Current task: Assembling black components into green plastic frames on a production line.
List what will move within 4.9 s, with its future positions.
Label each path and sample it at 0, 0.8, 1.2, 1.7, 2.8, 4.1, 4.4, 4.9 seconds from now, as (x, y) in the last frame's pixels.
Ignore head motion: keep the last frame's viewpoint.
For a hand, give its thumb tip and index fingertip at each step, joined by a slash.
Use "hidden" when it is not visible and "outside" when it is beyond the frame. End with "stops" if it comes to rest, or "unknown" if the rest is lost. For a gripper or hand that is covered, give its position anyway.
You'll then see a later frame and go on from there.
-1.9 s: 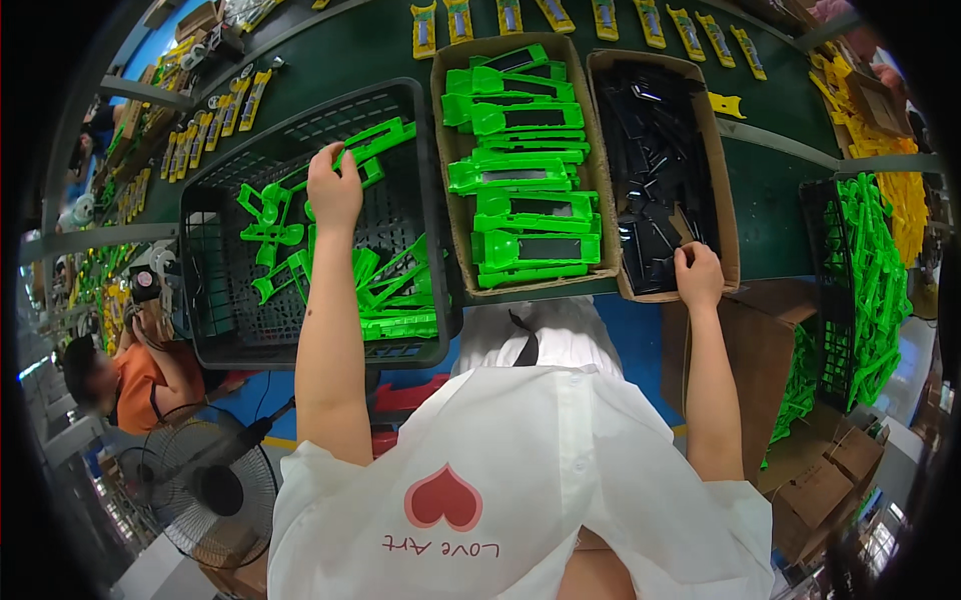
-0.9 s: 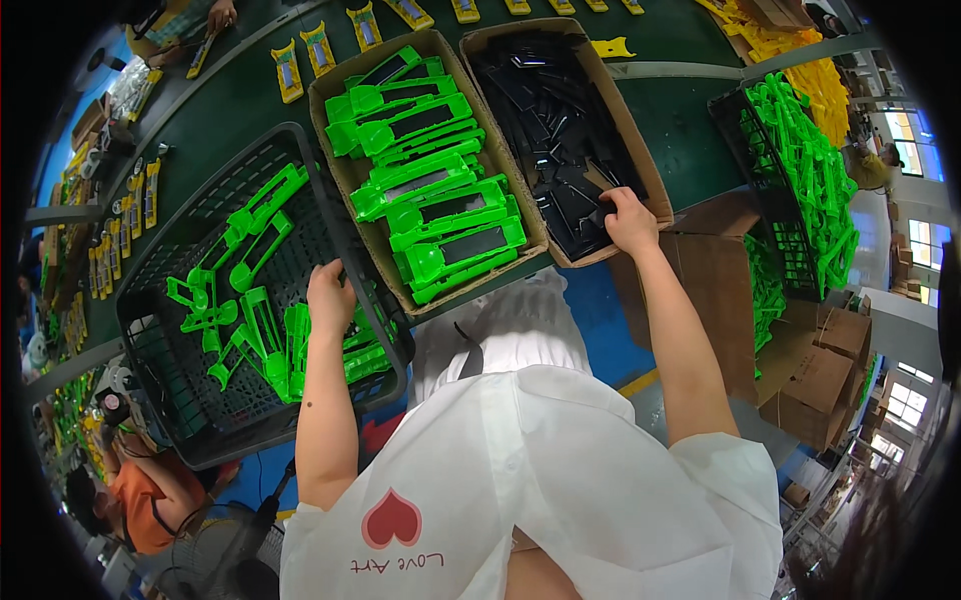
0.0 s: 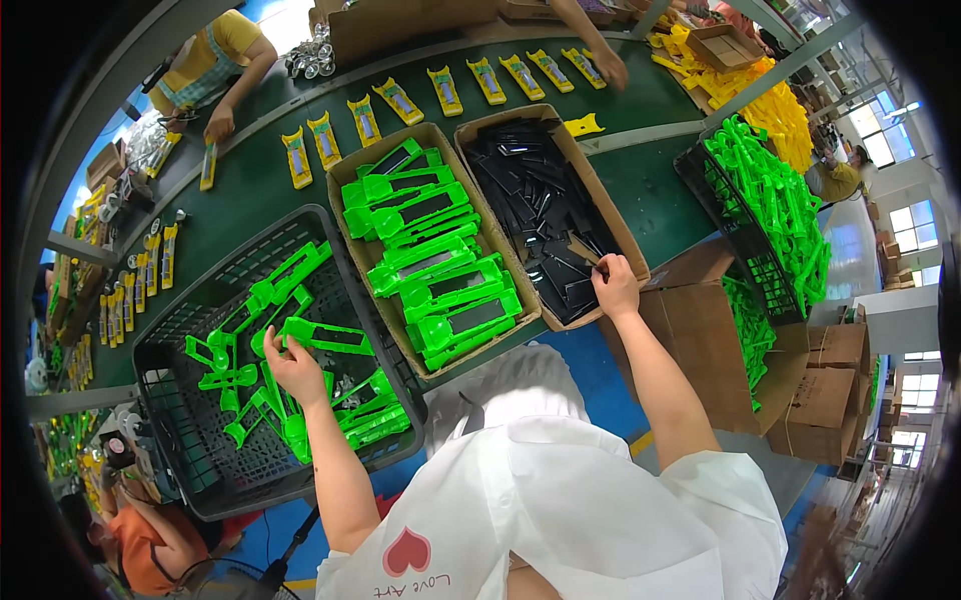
green plastic frame: (324, 336) (415, 334) (460, 337) (455, 333) (484, 327) (466, 326) stops
black rectangular strip: (583, 258) (538, 287) (473, 331) (464, 326) (483, 326) (476, 321) stops
green plastic frame: hidden (316, 410) (316, 410) (316, 410) (316, 410) (316, 410) (309, 401) (298, 384)
left hand: (286, 337)/(271, 326) (382, 363)/(387, 353) (431, 346)/(437, 337) (429, 345)/(434, 338) (456, 349)/(444, 339) (375, 251)/(363, 229) (339, 376)/(329, 366) (283, 382)/(275, 371)
right hand: (595, 269)/(601, 267) (554, 290)/(555, 292) (496, 320)/(500, 328) (483, 308)/(501, 309) (500, 313)/(514, 299) (563, 235)/(558, 215) (562, 232)/(565, 233) (525, 278)/(532, 278)

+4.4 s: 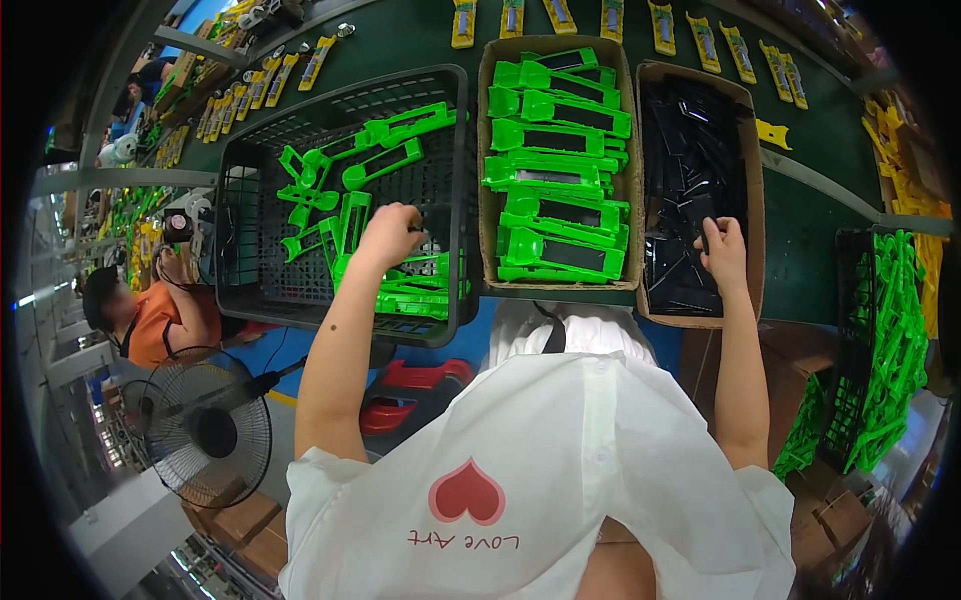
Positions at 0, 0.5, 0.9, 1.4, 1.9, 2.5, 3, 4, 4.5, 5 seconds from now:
green plastic frame: (372, 247) (368, 228) (539, 166) (626, 247) (551, 250) (562, 251) (590, 242) (545, 182) stops
black rectangular strip: hidden (633, 224) (588, 224) (592, 203) (569, 245) (571, 246) (601, 245) (553, 186) stops
green plastic frame: hidden hidden (370, 251) (370, 251) (370, 251) (370, 251) (370, 251) (406, 228) (424, 217) (418, 215)
black rectangular strip: hidden hidden hidden hidden hidden hidden hidden hidden (681, 223) (631, 228)
left hand: (416, 237)/(411, 224) (353, 220)/(351, 206) (484, 209)/(506, 205) (543, 270)/(564, 243) (515, 244)/(523, 239) (523, 249)/(526, 241) (572, 251)/(548, 248) (372, 201)/(369, 190) (425, 214)/(403, 195) (416, 251)/(404, 237)
right hand: (703, 220)/(705, 224) (643, 243)/(649, 246) (611, 232)/(612, 244) (631, 216)/(620, 230) (601, 246)/(606, 262) (604, 242)/(632, 234) (593, 250)/(625, 241) (697, 220)/(707, 223) (666, 229)/(671, 233) (647, 230)/(647, 231)

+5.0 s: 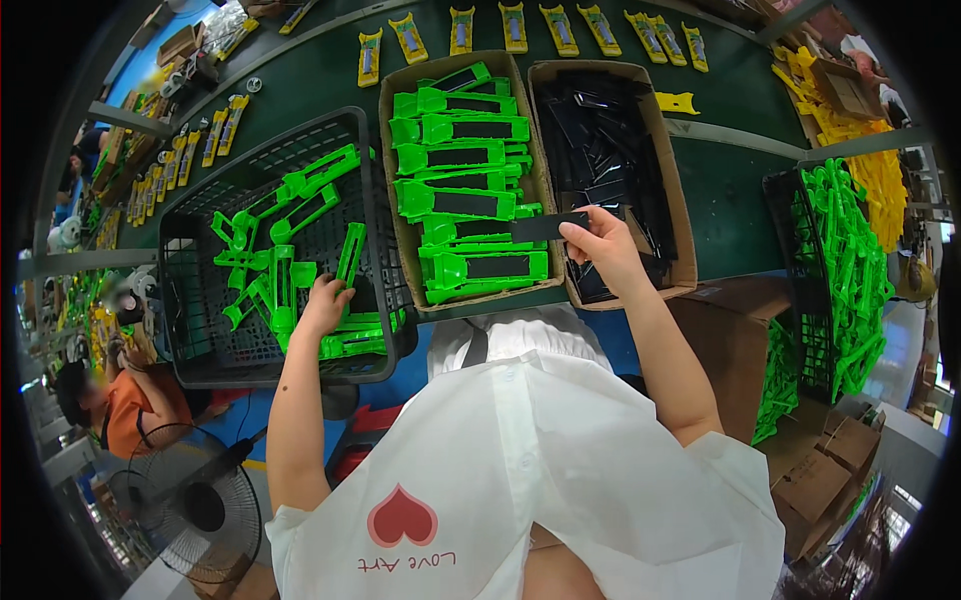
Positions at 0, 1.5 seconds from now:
green plastic frame: (348, 258) (466, 267)
black rectangular strip: (550, 226) (488, 260)
left hand: (354, 293)/(341, 282) (446, 276)/(450, 267)
right hand: (565, 225)/(566, 226) (516, 251)/(554, 239)

